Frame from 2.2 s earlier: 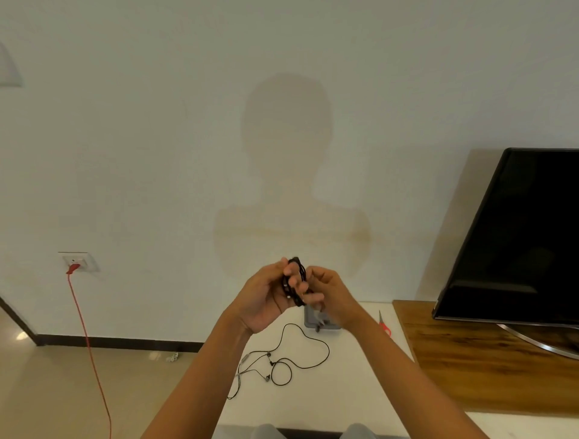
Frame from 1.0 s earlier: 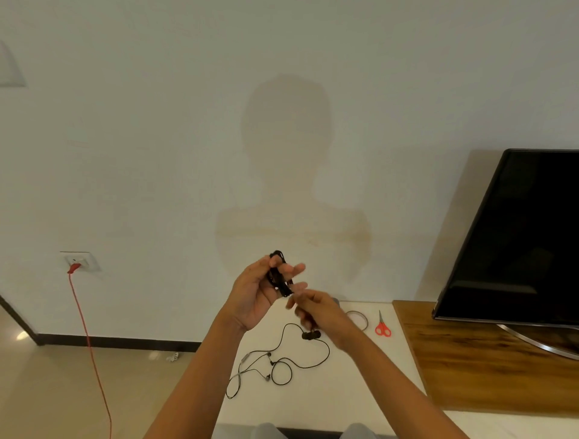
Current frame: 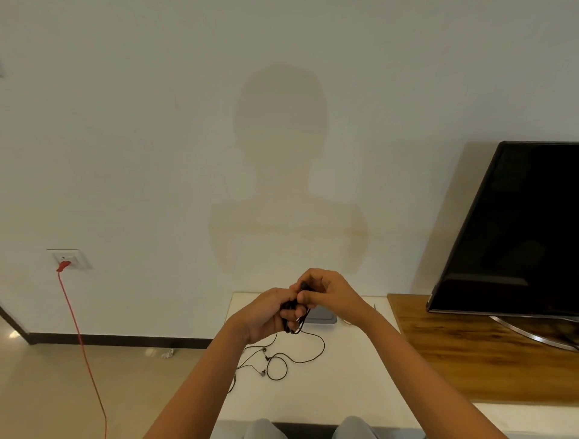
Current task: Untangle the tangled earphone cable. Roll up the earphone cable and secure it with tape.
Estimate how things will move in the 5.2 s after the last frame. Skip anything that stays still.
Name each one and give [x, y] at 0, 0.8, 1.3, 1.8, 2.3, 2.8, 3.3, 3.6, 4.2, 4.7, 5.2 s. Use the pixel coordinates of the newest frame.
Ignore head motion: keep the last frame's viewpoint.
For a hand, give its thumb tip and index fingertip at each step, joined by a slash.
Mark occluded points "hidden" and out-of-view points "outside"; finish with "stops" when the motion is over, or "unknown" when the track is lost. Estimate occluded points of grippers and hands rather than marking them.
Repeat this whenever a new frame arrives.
black earphones with thick cable: [295, 310] [312, 315] [312, 321] [306, 308] [292, 279] [281, 271] [277, 270] [283, 272] [275, 275] [273, 276] [276, 290]
roll of clear tape: [351, 314] [351, 314] [351, 314] [335, 314] [315, 285] [306, 280] [299, 267] [309, 277] [301, 287] [301, 289] [316, 320]
left hand: [302, 299]/[314, 307] [306, 309]/[311, 312] [307, 316]/[313, 320] [302, 307]/[310, 307] [306, 267]/[300, 275] [302, 260]/[294, 264] [283, 244]/[281, 249] [295, 244]/[294, 264] [294, 256]/[277, 263] [293, 262]/[274, 272] [288, 274]/[272, 294]
right hand: [297, 297]/[296, 291] [323, 302]/[317, 305] [351, 336]/[351, 321] [338, 316]/[336, 314] [321, 290]/[311, 284] [306, 273]/[297, 284] [310, 286]/[299, 279] [316, 275]/[306, 266] [309, 282]/[303, 277] [315, 279]/[309, 283] [322, 288]/[316, 293]

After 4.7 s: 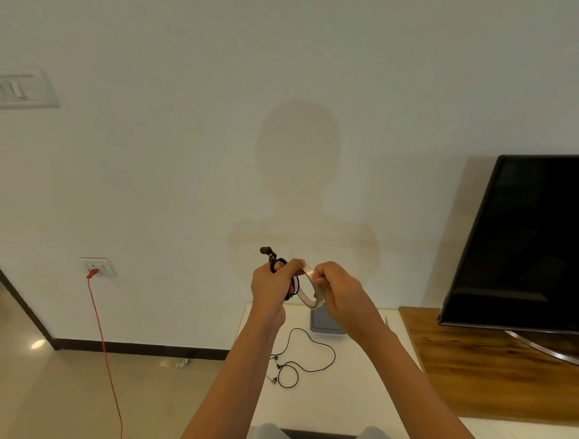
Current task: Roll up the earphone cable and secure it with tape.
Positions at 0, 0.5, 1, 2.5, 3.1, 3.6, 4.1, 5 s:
black earphones with thick cable: [285, 276] [287, 289] [299, 304] [301, 317] [297, 313] [298, 306] [289, 317] [303, 333]
roll of clear tape: [310, 289] [324, 317] [320, 333] [330, 333] [322, 335] [318, 325] [308, 319] [318, 325]
left hand: [303, 264]/[286, 272] [298, 275]/[284, 292] [311, 293]/[313, 308] [321, 299]/[316, 316] [314, 306]/[317, 310] [301, 291]/[306, 305] [290, 303]/[296, 307] [302, 326]/[306, 325]
right hand: [323, 279]/[317, 282] [329, 288]/[323, 292] [322, 300]/[313, 298] [320, 292]/[310, 288] [307, 290]/[307, 286] [327, 288]/[327, 290] [313, 323]/[311, 324] [318, 318]/[316, 325]

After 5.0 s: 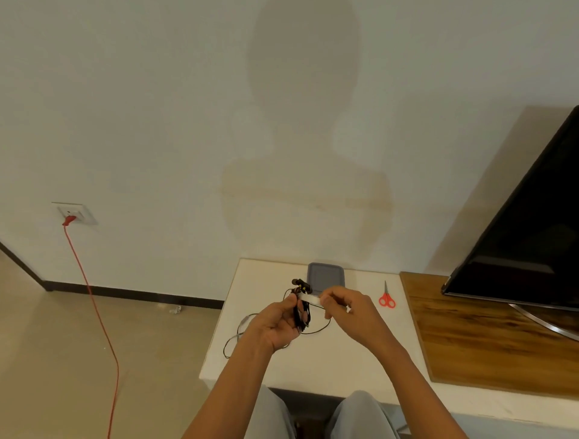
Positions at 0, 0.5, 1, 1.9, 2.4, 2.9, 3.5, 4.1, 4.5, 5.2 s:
black earphones with thick cable: [300, 308] [299, 307] [298, 302] [334, 307] [332, 308] [326, 314] [315, 304] [316, 312] [327, 317] [334, 319]
roll of clear tape: [318, 302] [323, 309] [319, 306] [351, 315] [346, 316] [342, 322] [330, 301] [335, 319] [346, 320] [352, 325]
red-handled scissors: [386, 297] [386, 297] [386, 297] [386, 297] [379, 300] [369, 331] [331, 329] [332, 328] [339, 322] [343, 335]
left hand: [300, 300]/[305, 300] [301, 302]/[305, 301] [303, 297]/[306, 293] [337, 303]/[339, 304] [334, 303]/[335, 304] [329, 307]/[329, 310] [317, 297]/[319, 301] [321, 306]/[322, 310] [330, 311]/[332, 316] [334, 315]/[338, 316]
right hand: [319, 295]/[317, 303] [306, 293]/[304, 297] [309, 292]/[307, 287] [345, 297]/[344, 298] [371, 310]/[376, 309] [368, 333]/[375, 335] [331, 337]/[329, 333] [330, 329]/[326, 332] [340, 322]/[332, 329] [342, 343]/[341, 340]

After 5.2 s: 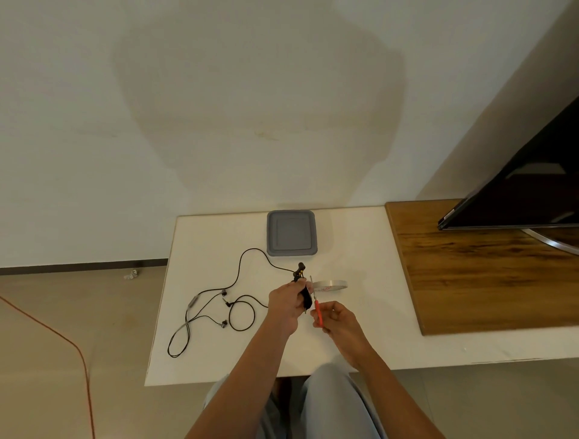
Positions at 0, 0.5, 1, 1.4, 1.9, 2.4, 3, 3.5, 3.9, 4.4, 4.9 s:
black earphones with thick cable: [304, 291] [285, 286] [262, 295] [234, 321] [220, 355] [220, 371] [226, 361] [226, 362] [225, 364] [220, 362] [212, 369]
roll of clear tape: [329, 286] [315, 277] stops
red-handled scissors: [318, 308] [318, 326] [323, 335] stops
left hand: [304, 285]/[309, 285] [281, 279]/[288, 276] [257, 284]/[266, 278] [228, 307]/[241, 300] [215, 340]/[228, 329] [209, 357]/[225, 349] [210, 352]/[232, 337] [220, 353]/[226, 341] [221, 359]/[227, 346] [210, 354]/[224, 341] [207, 357]/[218, 354]
right hand: [317, 317]/[315, 313] [320, 319]/[321, 317] [264, 281]/[268, 286] [259, 304]/[259, 309] [228, 335]/[226, 348] [221, 347]/[219, 339] [224, 329]/[220, 348] [220, 337]/[222, 360] [215, 350]/[221, 353] [234, 343]/[220, 348] [200, 374]/[210, 366]

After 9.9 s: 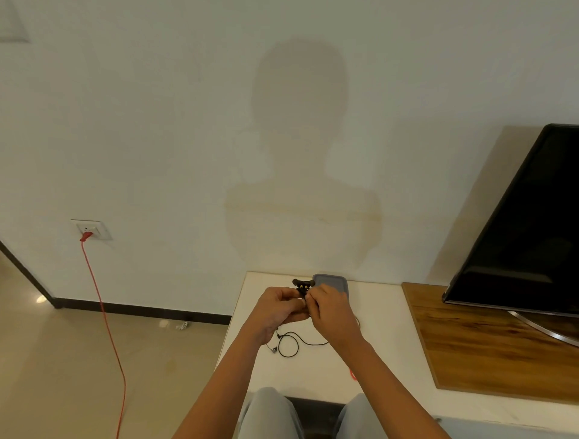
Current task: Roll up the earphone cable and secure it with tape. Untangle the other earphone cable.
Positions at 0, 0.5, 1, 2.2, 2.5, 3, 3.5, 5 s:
black earphones with thick cable: [304, 293] [300, 298] [295, 297] [296, 332] [294, 353] [297, 361] [303, 374] [305, 347]
black earphones with thin cable: [283, 339] [283, 339] [283, 339] [283, 339] [283, 339] [283, 339] [283, 339] [291, 300]
left hand: [304, 305]/[309, 302] [297, 310]/[302, 305] [298, 297]/[299, 304] [289, 326]/[285, 321] [291, 340]/[290, 332] [294, 341]/[290, 342] [297, 357]/[292, 355] [297, 252]/[304, 260]
right hand: [310, 294]/[311, 305] [306, 310]/[299, 304] [305, 309]/[294, 307] [304, 337]/[301, 333] [300, 334]/[298, 314] [309, 350]/[308, 345] [310, 355]/[311, 352] [297, 266]/[295, 266]

